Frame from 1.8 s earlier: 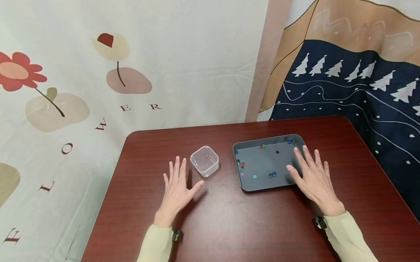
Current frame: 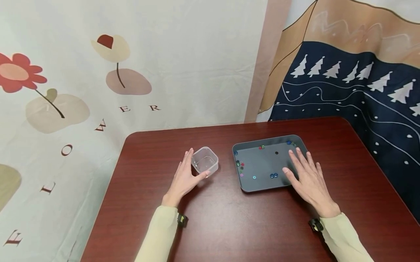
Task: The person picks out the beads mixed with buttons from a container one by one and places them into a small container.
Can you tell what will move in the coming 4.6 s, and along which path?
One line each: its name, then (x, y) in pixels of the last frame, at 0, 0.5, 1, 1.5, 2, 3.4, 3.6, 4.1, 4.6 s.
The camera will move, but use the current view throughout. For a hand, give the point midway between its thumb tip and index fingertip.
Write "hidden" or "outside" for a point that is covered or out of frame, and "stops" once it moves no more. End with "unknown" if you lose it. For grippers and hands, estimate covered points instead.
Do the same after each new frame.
blue glass bead: (276, 175) (276, 175) (276, 175) (276, 175) (276, 174) (256, 164) (245, 163) (220, 159) (209, 156)

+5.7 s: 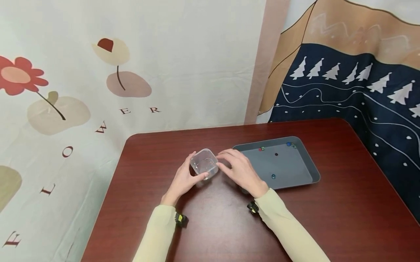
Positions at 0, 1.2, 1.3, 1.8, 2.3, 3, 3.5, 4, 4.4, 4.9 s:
blue glass bead: (273, 176) (273, 176) (273, 176) (273, 176) (273, 176) (274, 176) (274, 175) (272, 170) (263, 165) (246, 161)
right hand: (211, 162) (270, 169) (270, 169) (269, 173) (268, 175) (268, 178) (269, 177) (267, 172) (256, 168) (240, 164)

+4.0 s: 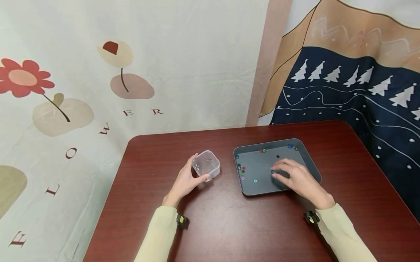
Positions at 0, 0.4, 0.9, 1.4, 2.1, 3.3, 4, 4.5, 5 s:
blue glass bead: (273, 172) (264, 166) (248, 162) (232, 159) (213, 156) hidden (198, 168) hidden hidden
right hand: (268, 174) (257, 170) (242, 165) (224, 161) (205, 157) (199, 160) (230, 148) (238, 155) (236, 162)

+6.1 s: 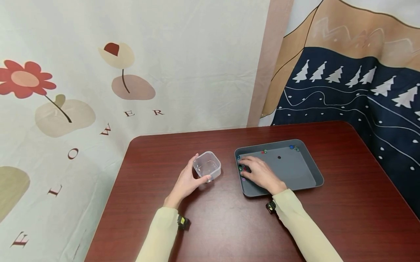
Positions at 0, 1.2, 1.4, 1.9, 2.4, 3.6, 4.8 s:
green glass bead: (240, 169) (242, 168) (242, 167) (239, 164) (229, 162) (206, 160) (205, 166)
right hand: (234, 168) (236, 169) (236, 168) (233, 166) (223, 164) (200, 161) (219, 153)

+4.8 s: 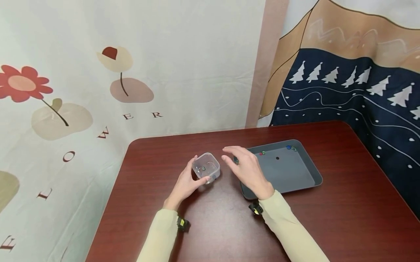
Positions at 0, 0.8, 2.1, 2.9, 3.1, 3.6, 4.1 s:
green glass bead: (294, 148) (294, 148) hidden hidden hidden (285, 156) (282, 156)
right hand: (217, 154) (253, 150) (277, 151) (280, 150) (279, 151) (279, 155) (277, 156)

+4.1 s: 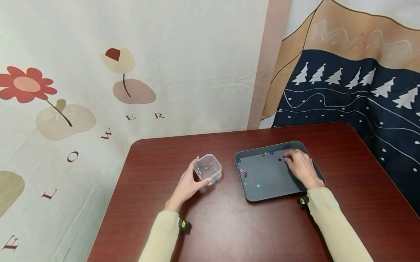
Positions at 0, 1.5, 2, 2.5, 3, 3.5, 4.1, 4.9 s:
green glass bead: (285, 157) (261, 159) (241, 162) (222, 162) (213, 162) (208, 163) (211, 167) (216, 171)
right hand: (280, 158) (255, 161) (234, 163) (215, 162) (206, 164) (200, 164) (200, 166) (236, 156)

